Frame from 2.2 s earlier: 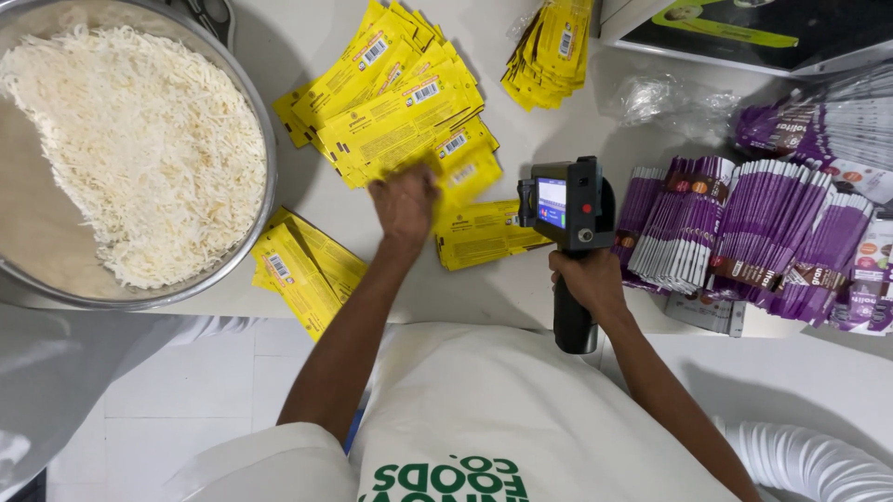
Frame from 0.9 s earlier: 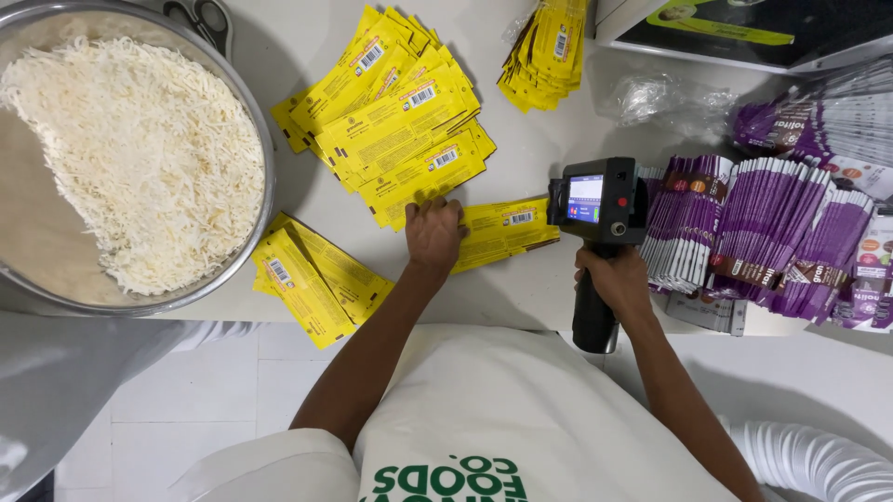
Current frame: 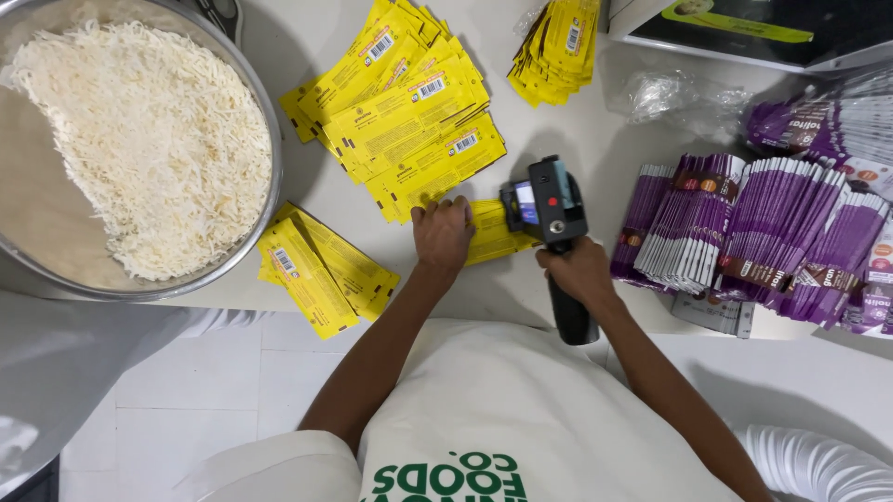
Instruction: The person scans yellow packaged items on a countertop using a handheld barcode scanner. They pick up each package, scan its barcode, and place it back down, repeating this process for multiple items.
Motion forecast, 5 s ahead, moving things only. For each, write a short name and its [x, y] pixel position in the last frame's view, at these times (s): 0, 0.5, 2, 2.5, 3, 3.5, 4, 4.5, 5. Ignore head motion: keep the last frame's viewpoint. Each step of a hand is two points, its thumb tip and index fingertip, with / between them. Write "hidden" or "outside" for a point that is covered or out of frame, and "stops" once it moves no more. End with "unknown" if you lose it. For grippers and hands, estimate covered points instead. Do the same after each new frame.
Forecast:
black handheld barcode scanner: [550, 205] [543, 205] [557, 209] [592, 203] [553, 209] [595, 202] [564, 204] [537, 206] [548, 205]
flat yellow packet: hidden hidden [493, 227] [497, 218] [444, 164] [444, 164] hidden hidden hidden
flat yellow packet: hidden hidden hidden hidden [494, 227] [463, 179] [438, 160] hidden hidden
flat yellow packet: hidden hidden hidden hidden hidden [499, 227] [491, 225] [443, 167] [443, 167]
left hand: [470, 230]/[465, 223] [479, 229]/[473, 208] [473, 229]/[467, 216] [459, 216]/[455, 207] [472, 236]/[467, 217] [429, 199]/[421, 182] [466, 231]/[460, 225] [474, 228]/[469, 211] [469, 224]/[465, 217]
right hand: [535, 260]/[548, 265] [524, 259]/[537, 264] [542, 261]/[552, 269] [566, 252]/[572, 268] [542, 259]/[552, 267] [564, 250]/[571, 266] [546, 255]/[556, 269] [523, 264]/[532, 270] [533, 257]/[544, 263]

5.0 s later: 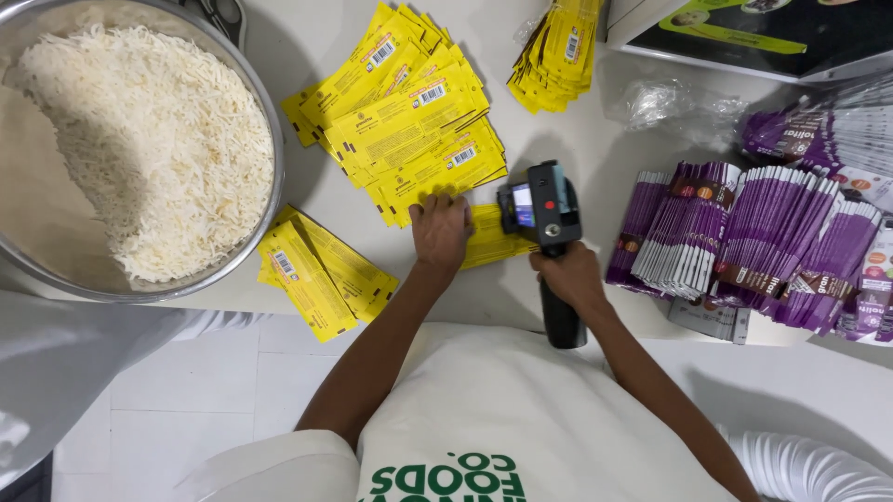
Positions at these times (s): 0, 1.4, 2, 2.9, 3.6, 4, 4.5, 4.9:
black handheld barcode scanner: [546, 209] [559, 211] [543, 211] [590, 208] [575, 209] [536, 210] [604, 202] [559, 209]
flat yellow packet: hidden hidden [490, 230] [497, 225] [448, 169] hidden hidden hidden
flat yellow packet: hidden hidden hidden hidden hidden [487, 232] [498, 228] [445, 165]
right hand: [530, 260]/[541, 266] [540, 263]/[550, 276] [533, 259]/[544, 268] [563, 252]/[572, 271] [556, 256]/[565, 273] [519, 264]/[529, 274] [573, 255]/[583, 260] [538, 262]/[550, 270]

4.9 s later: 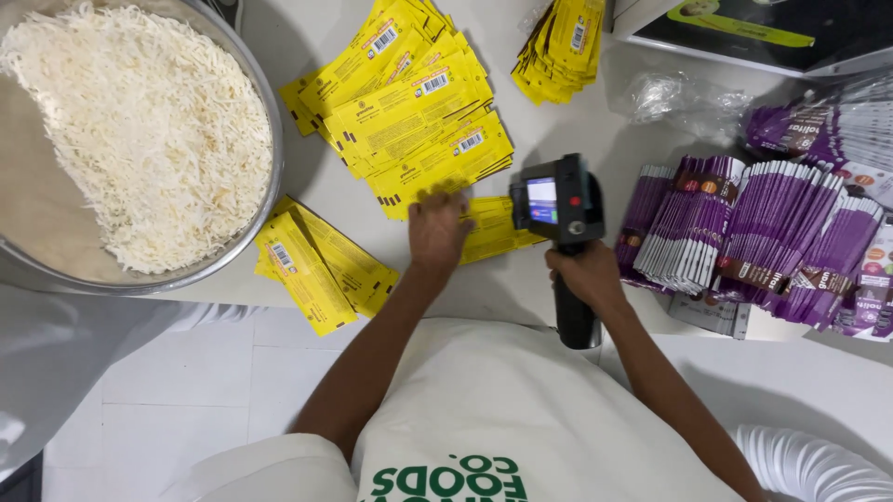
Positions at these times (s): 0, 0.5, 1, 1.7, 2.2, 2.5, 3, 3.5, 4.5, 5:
black handheld barcode scanner: [562, 204] [540, 208] [557, 203] [581, 203] [573, 197] [602, 197] [619, 204] [616, 211] [589, 193] [533, 206]
flat yellow packet: hidden hidden [493, 226] [450, 166] [446, 165] [446, 165] [446, 165] [446, 165] hidden hidden
left hand: [471, 224]/[464, 213] [470, 231]/[464, 221] [474, 224]/[467, 202] [450, 202]/[438, 182] [471, 219]/[468, 214] [479, 226]/[476, 204] [475, 226]/[469, 211] [474, 222]/[472, 217] [470, 222]/[467, 216] [478, 229]/[469, 219]
right hand: [541, 258]/[553, 266] [528, 260]/[542, 265] [538, 256]/[546, 261] [556, 256]/[564, 270] [553, 248]/[562, 260] [565, 242]/[585, 251] [580, 258]/[585, 263] [583, 266]/[584, 275] [565, 250]/[573, 259] [527, 260]/[539, 265]

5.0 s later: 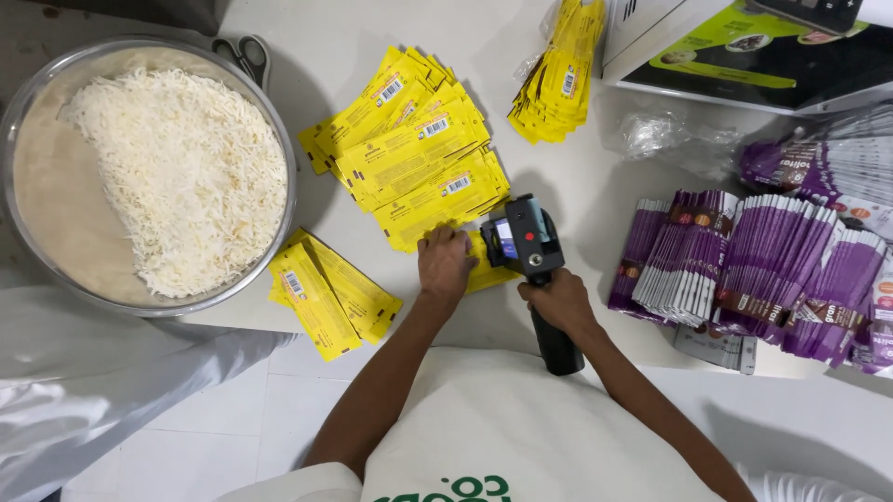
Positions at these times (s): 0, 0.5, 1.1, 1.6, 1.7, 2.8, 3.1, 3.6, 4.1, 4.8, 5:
black handheld barcode scanner: [525, 240] [565, 234] [582, 229] [592, 238] [592, 240] [528, 237] [582, 231] [544, 232] [604, 231] [570, 232] [570, 232]
large fanned pile of yellow packets: [402, 144] [402, 144] [402, 144] [399, 139] [387, 128] [377, 120] stops
flat yellow packet: [484, 257] [460, 199] [455, 203] [445, 178] [432, 162] [405, 150] hidden hidden hidden hidden hidden
flat yellow packet: hidden hidden hidden [489, 251] [489, 251] [489, 251] [477, 220] [443, 194] [443, 194] hidden hidden
flat yellow packet: hidden hidden hidden hidden hidden hidden [493, 258] [493, 258] [493, 240] [447, 196] hidden
flat yellow packet: hidden hidden hidden hidden hidden hidden hidden hidden hidden [495, 254] [455, 195]
left hand: [476, 261]/[467, 252] [455, 233]/[448, 214] [470, 251]/[464, 248] [464, 208]/[449, 177] [450, 189]/[434, 155] [467, 259]/[460, 249] [440, 234]/[428, 219] [470, 258]/[463, 245] [456, 246]/[453, 241] [464, 257]/[460, 247] [440, 230]/[434, 215]
right hand: [519, 291]/[531, 296] [540, 284]/[551, 294] [558, 280]/[566, 288] [559, 289]/[575, 296] [564, 290]/[575, 301] [518, 285]/[533, 293] [558, 271]/[569, 290] [528, 282]/[540, 286] [574, 277]/[583, 287] [554, 279]/[561, 290] [549, 283]/[557, 295]

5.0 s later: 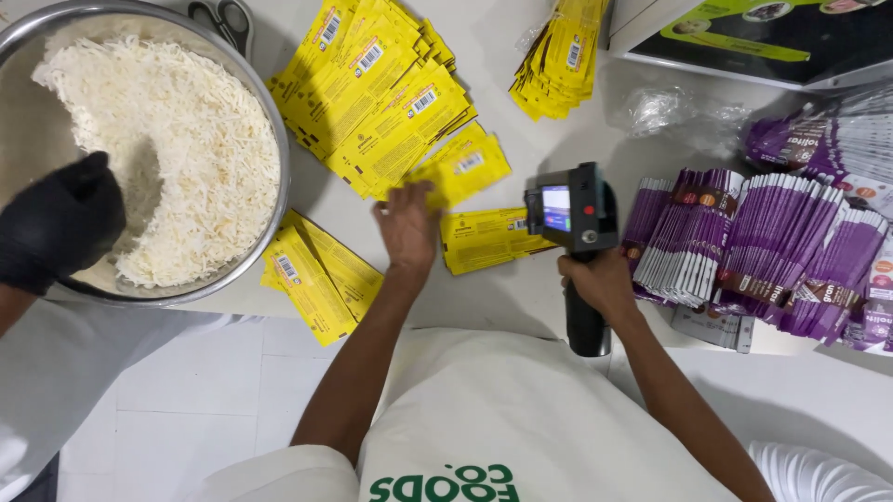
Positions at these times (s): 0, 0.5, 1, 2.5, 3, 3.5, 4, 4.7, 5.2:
black handheld barcode scanner: [576, 212] [567, 208] [588, 211] [586, 220] [590, 219] [538, 214] [602, 210] [589, 209] [529, 221]
flat yellow packet: hidden hidden [495, 236] [495, 236] [495, 236] [495, 236] [461, 183] [438, 172] hidden
flat yellow packet: hidden hidden hidden hidden hidden hidden hidden [497, 233] [435, 170]
left hand: [439, 210]/[433, 194] [467, 236]/[462, 224] [419, 202]/[412, 198] [362, 269]/[275, 280] [472, 240]/[463, 225] [470, 238]/[463, 229] [424, 204]/[415, 185] [464, 234]/[459, 229] [473, 245]/[466, 233]
right hand: [554, 265]/[561, 277] [552, 260]/[560, 265] [562, 261]/[570, 275] [554, 277]/[573, 266] [559, 269]/[574, 273] [531, 265]/[547, 264] [569, 264]/[585, 268] [564, 259]/[571, 269] [523, 272]/[536, 277]

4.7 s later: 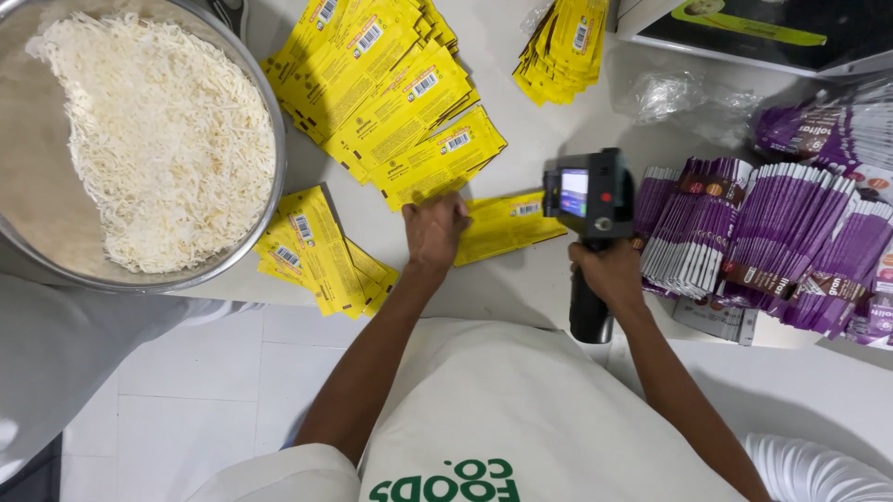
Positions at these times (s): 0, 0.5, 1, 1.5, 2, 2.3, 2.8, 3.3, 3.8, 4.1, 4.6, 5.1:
black handheld barcode scanner: [593, 198] [531, 210] [603, 195] [531, 209] [558, 200] [537, 202] [587, 195] [557, 199] [529, 204] [594, 191] [528, 205] [608, 186]
flat yellow packet: [498, 222] [436, 157] [436, 157] hidden hidden hidden hidden hidden hidden hidden hidden hidden
flat yellow packet: hidden [485, 229] [501, 222] [432, 152] [432, 152] hidden hidden hidden hidden hidden hidden hidden
flat yellow packet: hidden hidden hidden [484, 229] [449, 167] [447, 170] hidden hidden hidden hidden hidden hidden
flat yellow packet: hidden hidden hidden hidden [488, 228] [488, 228] [457, 166] [446, 163] hidden hidden hidden hidden
flat yellow packet: hidden hidden hidden hidden hidden hidden [495, 226] [493, 225] [454, 163] [454, 163] hidden hidden
flat yellow packet: hidden hidden hidden hidden hidden hidden hidden hidden [485, 229] [501, 218] [455, 162] [455, 162]
flat yellow packet: hidden hidden hidden hidden hidden hidden hidden hidden hidden hidden [485, 229] [503, 222]
left hand: [465, 223]/[460, 217] [474, 234]/[467, 222] [465, 226]/[460, 223] [474, 232]/[466, 222] [456, 212]/[449, 193] [467, 225]/[461, 208] [427, 196]/[417, 174] [470, 231]/[466, 221] [471, 224]/[467, 209] [468, 218]/[466, 214] [474, 231]/[468, 218] [471, 232]/[466, 218]
right hand: [566, 250]/[574, 259] [524, 262]/[537, 268] [578, 247]/[585, 261] [525, 260]/[537, 267] [545, 249]/[556, 260] [526, 254]/[542, 257] [564, 246]/[575, 261] [546, 248]/[559, 257] [517, 257]/[532, 259] [570, 241]/[579, 252] [524, 259]/[535, 262] [579, 239]/[593, 247]

